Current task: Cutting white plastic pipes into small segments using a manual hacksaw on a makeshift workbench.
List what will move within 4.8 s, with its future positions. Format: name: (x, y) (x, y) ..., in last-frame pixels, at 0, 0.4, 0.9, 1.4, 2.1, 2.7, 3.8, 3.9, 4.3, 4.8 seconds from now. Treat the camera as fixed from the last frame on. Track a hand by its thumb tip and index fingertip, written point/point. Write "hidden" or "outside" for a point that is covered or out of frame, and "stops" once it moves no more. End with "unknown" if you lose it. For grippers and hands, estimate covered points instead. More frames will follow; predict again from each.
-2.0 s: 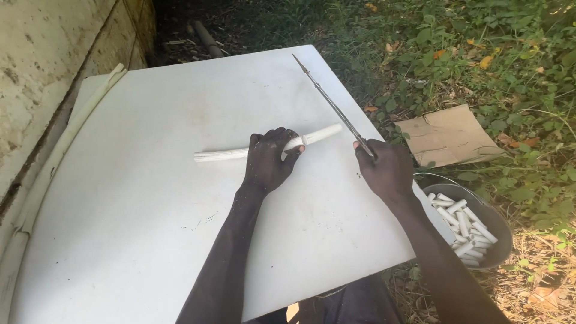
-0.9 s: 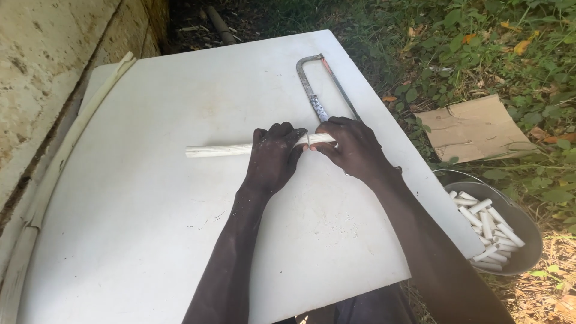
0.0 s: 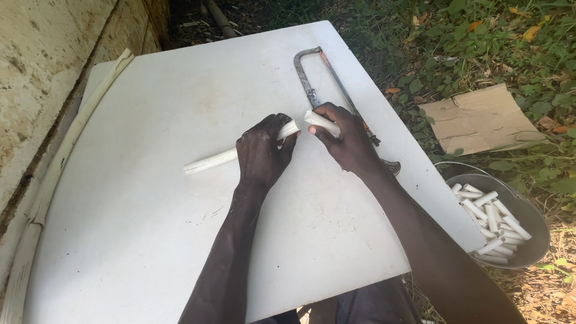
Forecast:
medium-length white pipe: (242, 151) (258, 148) (259, 147) (261, 149) (262, 153) (269, 149) (258, 150) (259, 150) (264, 144) (266, 147)
short white pipe segment: (323, 123) (318, 125) (318, 129) (352, 104) (476, 257) hidden hidden hidden hidden hidden
left hand: (296, 133)/(290, 121) (301, 139)/(306, 115) (301, 140)/(306, 127) (308, 150)/(311, 114) (304, 151)/(310, 147) (307, 151)/(308, 140) (299, 130)/(297, 116) (301, 130)/(298, 115) (301, 130)/(294, 119) (304, 132)/(292, 123)
right hand: (312, 126)/(310, 118) (310, 136)/(305, 124) (313, 130)/(301, 128) (346, 101)/(344, 95) (460, 260)/(465, 263) (508, 174)/(498, 167) (298, 126)/(305, 122) (299, 124)/(307, 120) (306, 126)/(318, 123) (307, 125)/(318, 121)

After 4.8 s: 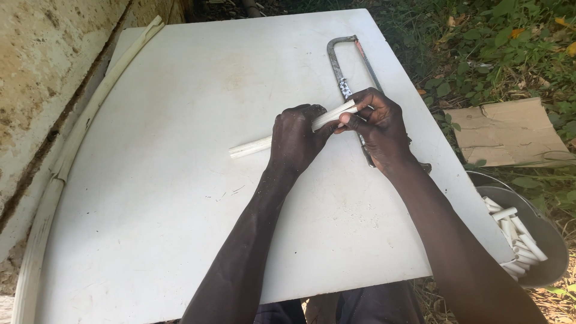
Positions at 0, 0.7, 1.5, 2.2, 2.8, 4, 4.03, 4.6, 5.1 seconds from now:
metal hacksaw: (370, 99) (370, 99) (370, 99) (370, 99) (370, 99) (370, 99) (370, 99) (370, 99) (403, 125)
medium-length white pipe: (294, 134) (300, 130) (373, 101) (293, 99) (317, 148) (307, 130) (307, 131) (299, 135) (299, 136)
left hand: (337, 124)/(325, 113) (333, 123)/(323, 111) (330, 113)/(327, 95) (269, 82)/(291, 76) (334, 111)/(342, 135) (327, 120)/(323, 118) (328, 120)/(323, 118) (327, 118)/(314, 120) (329, 122)/(316, 120)
right hand: (340, 117)/(353, 114) (356, 101)/(355, 101) (437, 96)/(434, 92) (354, 114)/(350, 115) (360, 108)/(359, 92) (356, 111)/(362, 107) (356, 111)/(362, 106) (380, 168)/(382, 161) (420, 184)/(433, 175)

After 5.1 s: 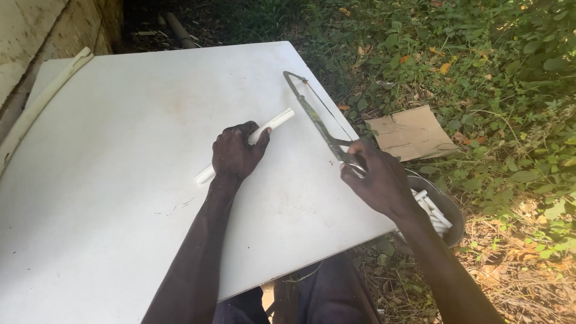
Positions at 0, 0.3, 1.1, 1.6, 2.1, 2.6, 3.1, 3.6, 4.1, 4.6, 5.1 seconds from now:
metal hacksaw: (328, 128) (454, 149) (435, 176) (429, 175) (432, 181) (431, 182) (438, 199) (443, 195) (437, 180) (433, 170) (431, 162)
medium-length white pipe: (245, 146) (296, 159) (353, 171) (354, 170) (357, 170) (359, 169) (361, 174) (362, 171) (364, 171) stops
left hand: (269, 130)/(258, 131) (322, 153)/(317, 149) (381, 172)/(371, 168) (383, 171)/(374, 166) (384, 170)/(375, 167) (386, 172)/(381, 166) (388, 174)/(383, 167) (389, 174)/(380, 170) (387, 174)/(384, 167) (389, 173)/(383, 167) (392, 177)/(385, 172)
right hand: (345, 170)/(354, 162) (469, 195)/(468, 210) (442, 249)/(420, 248) (437, 242)/(422, 260) (436, 243)/(432, 279) (442, 250)/(430, 279) (449, 269)/(434, 295) (448, 267)/(447, 309) (448, 248)/(436, 277) (440, 231)/(427, 258) (439, 221)/(427, 251)

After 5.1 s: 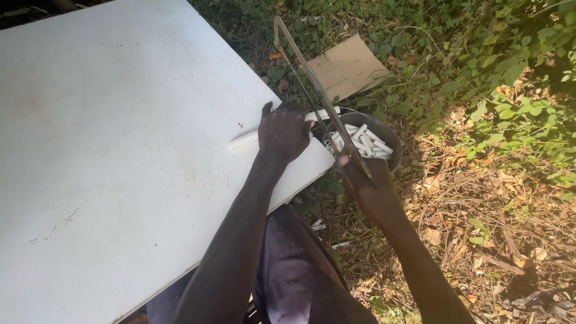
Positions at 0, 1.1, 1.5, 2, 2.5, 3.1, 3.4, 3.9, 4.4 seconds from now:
metal hacksaw: (318, 99) (328, 109) (323, 108) (341, 127) (352, 149) (344, 132) (337, 128) (329, 113) (328, 111)
right hand: (347, 160)/(342, 193) (358, 185)/(353, 213) (352, 169)/(346, 194) (367, 195)/(374, 233) (382, 212)/(377, 249) (360, 195)/(364, 221) (359, 196)/(358, 214) (345, 200)/(350, 225) (347, 190)/(346, 222)

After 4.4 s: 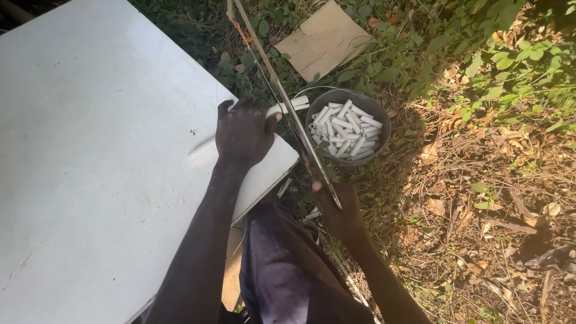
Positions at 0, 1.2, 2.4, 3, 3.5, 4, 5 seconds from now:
metal hacksaw: (279, 97) (342, 78) (70, 144) (32, 148) outside stops
medium-length white pipe: (247, 125) (242, 138) (69, 141) (94, 147) (101, 148) (90, 144) (99, 149)
left hand: (275, 114)/(265, 115) (283, 128)/(273, 121) (14, 107)/(5, 77) (57, 124)/(66, 91) (66, 129)/(68, 95) (53, 117)/(67, 98) (66, 115)/(86, 97)
right hand: (317, 181)/(321, 215) (340, 168)/(337, 199) (212, 165)/(231, 165) (195, 174)/(209, 160) (147, 183)/(146, 168) (124, 194)/(120, 174) (105, 206)/(52, 115)

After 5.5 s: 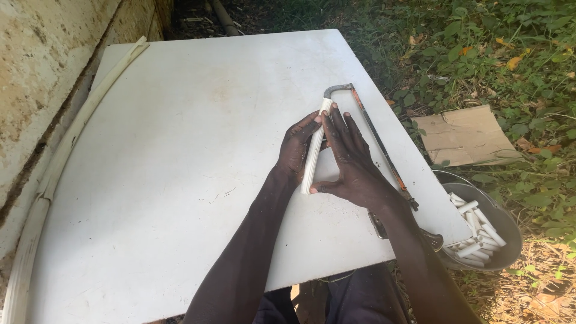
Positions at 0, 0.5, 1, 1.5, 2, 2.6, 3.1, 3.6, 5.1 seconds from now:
metal hacksaw: (374, 166) (374, 166) (374, 166) (374, 166) (374, 166) (374, 166) (374, 166) (374, 166) outside
medium-length white pipe: (315, 146) (314, 145) (312, 143) (311, 143) (311, 143) (313, 143) (315, 144) (318, 142) (416, 179)
left hand: (322, 118)/(329, 108) (317, 114)/(326, 107) (313, 114)/(324, 107) (311, 114)/(323, 106) (311, 115)/(322, 107) (315, 114)/(323, 105) (314, 123)/(323, 108) (320, 127)/(333, 123) (440, 180)/(431, 170)
right hand: (305, 194)/(322, 113) (324, 183)/(333, 130) (320, 183)/(325, 134) (315, 187)/(319, 137) (315, 187)/(319, 136) (318, 151)/(327, 103) (318, 150)/(329, 102) (379, 223)/(384, 194) outside

